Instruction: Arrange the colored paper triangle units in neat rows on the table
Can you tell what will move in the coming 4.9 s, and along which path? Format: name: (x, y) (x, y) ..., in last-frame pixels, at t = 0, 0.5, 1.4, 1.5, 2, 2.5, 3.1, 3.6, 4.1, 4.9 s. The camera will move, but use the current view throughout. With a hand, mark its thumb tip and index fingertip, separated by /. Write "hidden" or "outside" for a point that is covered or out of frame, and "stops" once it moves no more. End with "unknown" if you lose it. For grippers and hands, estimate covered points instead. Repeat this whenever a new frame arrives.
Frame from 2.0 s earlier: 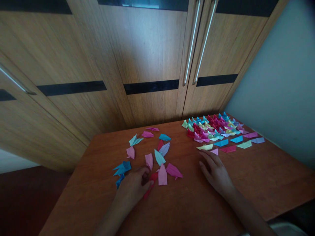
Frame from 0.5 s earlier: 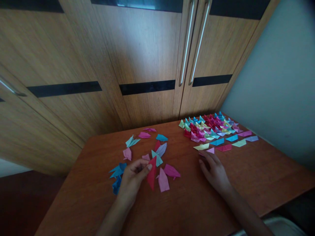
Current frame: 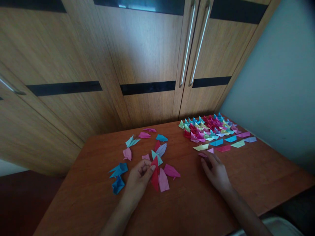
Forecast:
red paper boat: (155, 174) (160, 177) (200, 165) (201, 165) (218, 164) (217, 159) (214, 160) stops
magenta paper boat: (150, 130) (150, 130) (150, 130) (150, 130) (150, 130) (150, 130) (150, 130) (150, 130) (156, 131) (181, 163)
left hand: (157, 165)/(155, 171) (160, 170)/(156, 168) (193, 171)/(195, 171) (194, 174)/(196, 172) (219, 184)/(215, 170) (223, 182)/(220, 168) (223, 184)/(215, 168) (162, 137)/(161, 134) (158, 132)/(157, 128) (180, 164)/(182, 166)
right hand: (204, 160)/(201, 152) (206, 159)/(202, 153) (226, 164)/(225, 157) (227, 164)/(225, 157) (234, 163)/(232, 159) (230, 164)/(228, 161) (225, 171)/(221, 167) (199, 173)/(193, 170) (195, 175)/(187, 174) (182, 161)/(179, 160)

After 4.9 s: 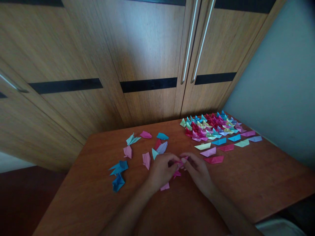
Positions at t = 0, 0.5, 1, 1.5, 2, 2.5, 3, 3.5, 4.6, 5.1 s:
magenta paper boat: (181, 162) (172, 173) (170, 171) (169, 170) (172, 167) (233, 154) stops
left hand: (180, 163)/(182, 165) (175, 176)/(175, 182) (175, 174)/(174, 180) (173, 173)/(173, 179) (173, 171)/(174, 178) (162, 168)/(163, 173) (163, 171)/(163, 177) (161, 171)/(162, 178) (159, 172)/(161, 176) (151, 177)/(153, 180)
right hand: (183, 160)/(180, 159) (174, 167)/(174, 173) (174, 169)/(175, 171) (173, 169)/(173, 172) (176, 164)/(176, 167) (239, 151)/(238, 150) (233, 165)/(232, 155) (228, 163)/(228, 153) (191, 168)/(186, 156) (160, 159)/(159, 146)

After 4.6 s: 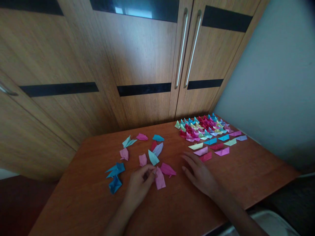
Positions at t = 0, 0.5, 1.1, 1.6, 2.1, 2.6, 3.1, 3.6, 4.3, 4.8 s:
dark blue paper crane: (115, 185) (115, 185) (115, 185) (115, 185) (115, 185) (121, 182) (119, 179) (121, 178) (118, 182) (119, 182)
blue paper crane: (117, 170) (117, 170) (117, 170) (117, 170) (117, 170) (128, 166) (127, 163) (129, 163) (126, 162) (126, 162)
mint green folded paper: (153, 158) (153, 158) (148, 162) (144, 161) stops
lavender folded paper: (158, 149) (155, 151) (152, 156) (149, 154) stops
wide pink folded paper: (160, 179) (160, 179) (159, 178) (152, 175) stops
small pink folded paper: (143, 160) (143, 160) (139, 163) (136, 163) (137, 160) stops
magenta folded paper: (168, 170) hidden hidden (158, 166) (163, 167) (158, 167) stops
left hand: (156, 171)/(157, 175) (148, 176)/(150, 180) (157, 187)/(157, 172) (148, 184)/(153, 171) (117, 186)/(106, 169) (125, 181)/(125, 170) (128, 172)/(125, 162) (127, 172)/(126, 163) (121, 182)/(121, 177) (122, 185)/(121, 176)
right hand: (185, 167)/(181, 156) (156, 160)/(155, 148) (159, 162)/(154, 153) (160, 161)/(154, 156) (168, 156)/(166, 159) (162, 166)/(158, 165) (162, 165)/(157, 164) (162, 166)/(157, 165) (164, 163)/(158, 161) (164, 163)/(159, 162)

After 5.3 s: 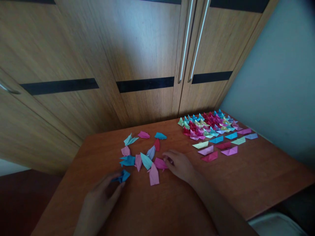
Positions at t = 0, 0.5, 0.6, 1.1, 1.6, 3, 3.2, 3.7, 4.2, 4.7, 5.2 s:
dark blue paper crane: (123, 176) (157, 164) (157, 162) (152, 164) (153, 162) (238, 117) (251, 120) (244, 121) (242, 121) stops
left hand: (122, 184)/(123, 176) (157, 169)/(162, 161) (158, 167)/(161, 158) (146, 162)/(150, 159) (146, 163)/(150, 161) (145, 167)/(151, 161) (146, 166)/(151, 161) stops
right hand: (166, 159)/(162, 158) (162, 162)/(161, 162) (163, 159)/(162, 161) (162, 161)/(160, 163) (161, 164)/(157, 163) (245, 127)/(246, 125) (255, 124)/(257, 127) (249, 125)/(249, 126) unknown

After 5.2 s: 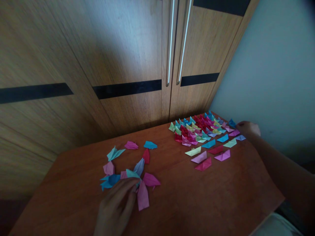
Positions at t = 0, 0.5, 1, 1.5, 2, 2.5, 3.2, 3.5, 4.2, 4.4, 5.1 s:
blue paper crane: (111, 181) (111, 181) (111, 181) (113, 184) (118, 184) (118, 183) (117, 186) (114, 195) (138, 201) (138, 204) outside
mint green folded paper: (132, 174) (132, 174) (132, 174) (132, 174) (138, 175) stops
small pink folded paper: (124, 175) (124, 175) (124, 175) (124, 175) (131, 175) stops
magenta folded paper: (151, 180) (151, 180) (151, 180) (151, 182) (149, 188) (149, 190) (148, 190) (144, 192) hidden hidden (130, 212)
left hand: (134, 190)/(139, 182) (134, 190)/(139, 182) (122, 187)/(123, 173) (110, 200)/(110, 182) (112, 199)/(112, 183) (113, 192)/(111, 177) (118, 188)/(121, 184) (109, 186)/(110, 183) (126, 205)/(124, 199) (129, 215)/(132, 203) outside
right hand: (237, 127)/(238, 126) (235, 127)/(236, 126) (211, 137)/(209, 133) (150, 192)/(150, 174) (153, 187)/(148, 182) (153, 186)/(149, 184) (153, 186)/(147, 181) (150, 189)/(144, 185) (143, 201)/(138, 192) (143, 201)/(139, 197) (140, 228)/(140, 217)

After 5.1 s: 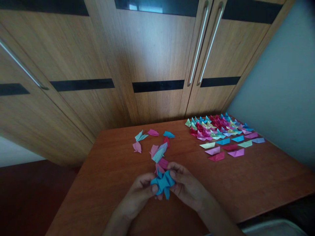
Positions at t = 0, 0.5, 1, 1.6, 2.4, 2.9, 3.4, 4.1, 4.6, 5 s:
blue paper crane: (163, 183) (164, 191) (162, 187) (164, 178) (168, 183) (169, 177) (170, 169) (173, 171) (202, 169) (225, 166)
left hand: (158, 186)/(160, 190) (150, 197)/(153, 207) (147, 194)/(152, 202) (159, 178)/(159, 178) (151, 186)/(150, 183) (157, 179)/(157, 181) (160, 174)/(161, 171) (167, 178)/(165, 176) (163, 180)/(165, 180) (159, 179)/(163, 182)
right hand: (171, 174)/(169, 171) (176, 180)/(173, 176) (180, 173)/(174, 174) (173, 177)/(173, 173) (184, 172)/(183, 170) (182, 168)/(181, 170) (183, 178)/(183, 174) (182, 177)/(181, 181) (211, 177)/(210, 177) (233, 171)/(234, 171)

